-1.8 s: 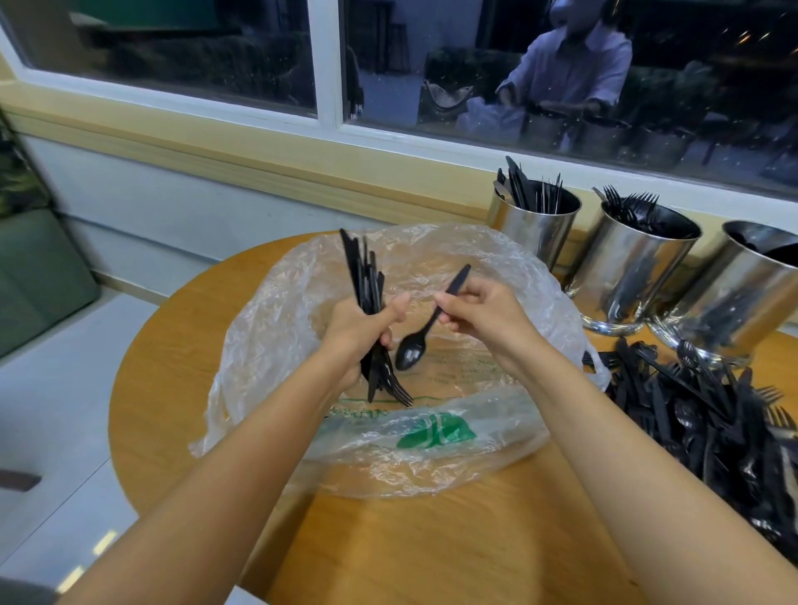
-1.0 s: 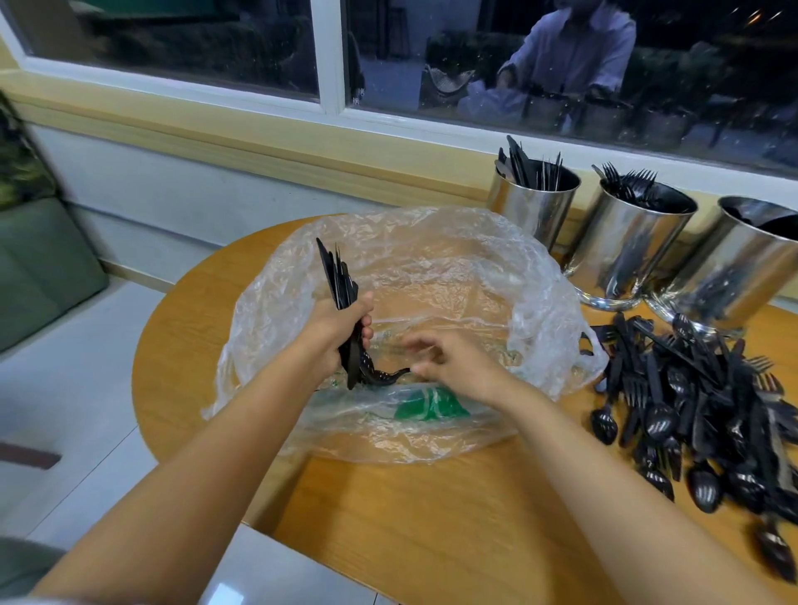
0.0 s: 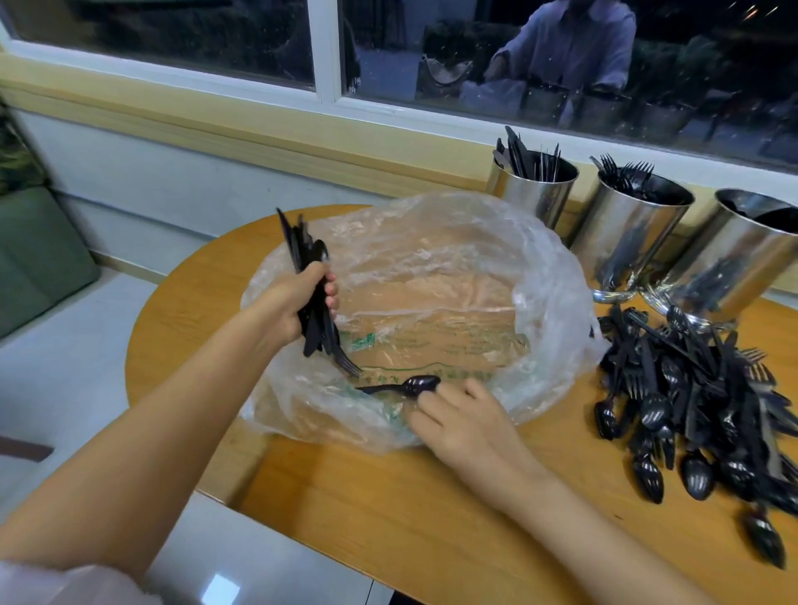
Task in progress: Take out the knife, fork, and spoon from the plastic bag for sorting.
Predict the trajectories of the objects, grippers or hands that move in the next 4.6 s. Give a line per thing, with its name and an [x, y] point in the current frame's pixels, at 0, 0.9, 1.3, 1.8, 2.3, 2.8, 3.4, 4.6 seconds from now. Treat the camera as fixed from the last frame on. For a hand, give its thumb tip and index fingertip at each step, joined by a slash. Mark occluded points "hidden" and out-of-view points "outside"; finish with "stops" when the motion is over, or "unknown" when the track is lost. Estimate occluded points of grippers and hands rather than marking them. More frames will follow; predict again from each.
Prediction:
clear plastic bag with green print: [424, 319] [418, 331] [418, 331] [418, 331] [385, 328] [282, 272] [326, 266] [326, 266]
bunch of mixed black plastic cutlery: [313, 293] [354, 284] [438, 243] [624, 348] [711, 329] [645, 323] hidden hidden
pile of black plastic cutlery: [692, 399] [692, 399] [692, 399] [692, 399] [692, 399] [692, 399] [688, 397] [624, 374]
black plastic spoon: [401, 388] [416, 303] [449, 225] hidden hidden hidden hidden hidden
left hand: [331, 267]/[329, 279] [392, 271]/[397, 284] [473, 218]/[465, 236] [675, 303]/[653, 342] [572, 370]/[571, 327] [443, 285]/[442, 264] [671, 339]/[667, 316] [595, 388]/[578, 362]
right hand: [432, 426]/[416, 427] [432, 302]/[435, 299] [517, 200]/[503, 209] [596, 368]/[578, 371] [698, 344]/[718, 353] [642, 336]/[657, 326] [659, 365]/[690, 337] [668, 443]/[664, 382]

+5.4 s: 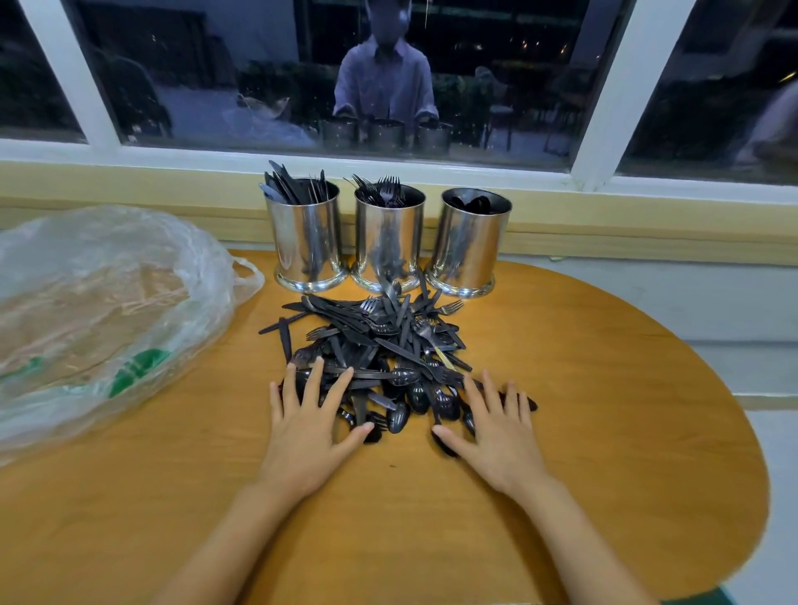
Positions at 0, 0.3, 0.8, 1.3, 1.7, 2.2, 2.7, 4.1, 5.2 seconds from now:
pile of black plastic cutlery: [380, 355] [379, 341] stops
bunch of black plastic forks and spoons: hidden hidden hidden hidden hidden [329, 354] [349, 353] [358, 305] [372, 310]
black plastic fork: hidden hidden hidden [440, 285] [394, 318] [329, 354] [349, 353] hidden hidden
black plastic fork: hidden hidden hidden hidden hidden hidden hidden [431, 299] [378, 301]
left hand: [371, 421]/[350, 363] [374, 385]/[354, 338] [369, 343]/[372, 321] [379, 323]/[383, 311] [377, 304]/[395, 306] [332, 331]/[346, 328] [354, 335]/[373, 329] [365, 283]/[376, 295] [380, 288]/[400, 301]
right hand: [436, 422]/[467, 369] [411, 374]/[444, 337] [442, 326]/[442, 313] [434, 282]/[432, 281] [394, 332]/[399, 316] [402, 334]/[396, 321] [419, 300]/[426, 299] [453, 283]/[451, 282] [397, 257]/[395, 248]

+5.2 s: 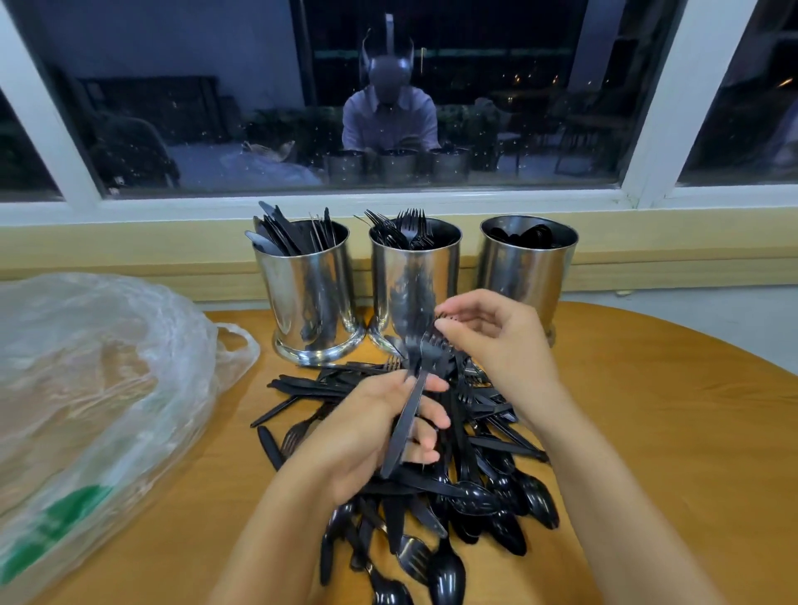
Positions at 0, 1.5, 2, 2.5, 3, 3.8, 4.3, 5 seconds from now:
bunch of black plastic forks and spoons: [407, 405] [417, 389] [419, 403] [314, 350] [357, 393] [288, 425] [265, 471] [245, 457]
black plastic fork: [415, 393] [434, 387] hidden hidden hidden hidden hidden hidden
black plastic spoon: hidden hidden hidden hidden [437, 406] [270, 430] [250, 481] [232, 462]
left hand: [416, 371]/[447, 387] [421, 371]/[447, 386] [433, 388]/[447, 414] [324, 341]/[346, 339] [394, 335]/[397, 348] [303, 395]/[335, 390] [272, 420]/[314, 422] [266, 421]/[289, 410]
right hand: [438, 323]/[436, 312] [453, 329]/[450, 318] [443, 335]/[439, 318] [414, 407]/[424, 399] [463, 335]/[446, 328] [414, 489]/[422, 474] [407, 446]/[394, 431] [396, 456]/[387, 459]

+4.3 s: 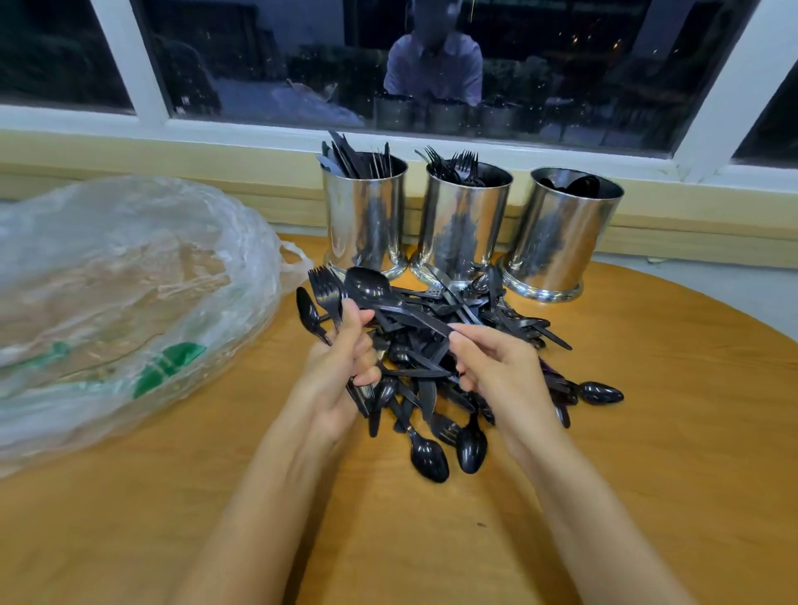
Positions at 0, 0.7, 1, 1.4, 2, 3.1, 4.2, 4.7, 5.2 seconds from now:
bunch of black plastic forks and spoons: [339, 342] [322, 331] [300, 332] [295, 334] [339, 338] [306, 337] [319, 339] [330, 337] [357, 344]
black plastic spoon: [328, 347] [312, 334] [291, 341] [285, 343] hidden hidden hidden hidden hidden
black plastic spoon: hidden [396, 374] [392, 375] [397, 362] [351, 346] hidden hidden hidden hidden
black plastic spoon: hidden hidden hidden hidden hidden hidden hidden [406, 310] [361, 339]
left hand: [351, 299]/[377, 313] [339, 306]/[358, 300] [315, 294]/[334, 307] [325, 299]/[328, 310] [379, 298]/[383, 320] [328, 302]/[338, 313] [360, 319]/[348, 326] [367, 304]/[368, 315] [390, 323]/[394, 352]
right hand: [454, 338]/[445, 324] [444, 345]/[435, 348] [443, 367]/[437, 349] [436, 366]/[434, 359] [395, 381]/[390, 378] [386, 397]/[388, 375] [459, 341]/[459, 342] [451, 331]/[443, 320] [393, 329]/[387, 312]

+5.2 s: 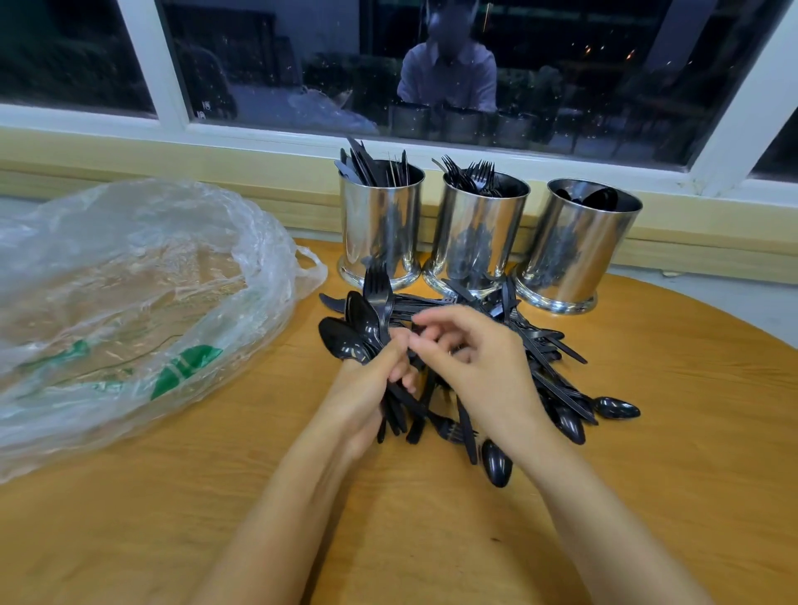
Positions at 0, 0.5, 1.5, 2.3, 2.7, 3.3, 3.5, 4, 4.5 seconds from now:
bunch of black plastic forks and spoons: [374, 352] [393, 374] [408, 362] [295, 329] [303, 332] [382, 362] [389, 364] [298, 327] [278, 326]
black plastic fork: hidden hidden hidden [366, 316] [352, 306] [407, 344] [411, 346] hidden hidden
left hand: [408, 331]/[411, 361] [436, 357]/[412, 377] [429, 335]/[453, 351] [304, 307]/[325, 301] [313, 308]/[334, 298] [406, 343]/[431, 350] [412, 340]/[440, 348] [313, 304]/[330, 300] [286, 301]/[302, 293]
right hand: [412, 338]/[407, 320] [371, 319]/[372, 304] [417, 294]/[426, 307] [380, 327]/[369, 308] [363, 302]/[352, 302] [406, 297]/[404, 295] [418, 298]/[420, 289] [411, 319]/[416, 298] [331, 337]/[341, 325]

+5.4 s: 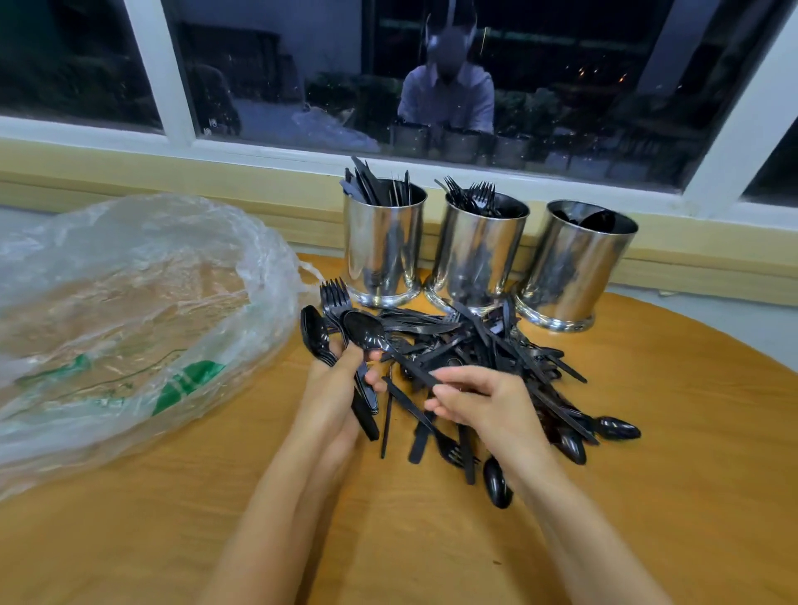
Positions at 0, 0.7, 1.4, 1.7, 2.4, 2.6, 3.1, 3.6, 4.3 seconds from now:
bunch of black plastic forks and spoons: [344, 362] [370, 370] [351, 367] [367, 374] [370, 370] [363, 366] [368, 373] [350, 364] [347, 369]
black plastic spoon: [397, 354] [377, 377] hidden hidden hidden hidden hidden hidden hidden
black plastic spoon: [460, 417] [460, 417] [469, 399] [453, 361] [388, 383] hidden hidden hidden hidden
black plastic knife: hidden hidden hidden hidden hidden hidden [494, 353] [503, 321] [380, 350]
left hand: [360, 341]/[368, 338] [401, 334]/[403, 344] [371, 339]/[381, 333] [388, 334]/[404, 346] [395, 346]/[410, 342] [386, 340]/[403, 334] [398, 352]/[408, 341] [381, 340]/[396, 332] [382, 352]/[389, 340]
right hand: [437, 390]/[431, 375] [405, 428]/[402, 416] [468, 407]/[475, 421] [463, 397]/[442, 377] [447, 404]/[445, 401] [493, 379]/[496, 371] [525, 355]/[523, 354] [558, 294]/[565, 286] [454, 320]/[451, 312]

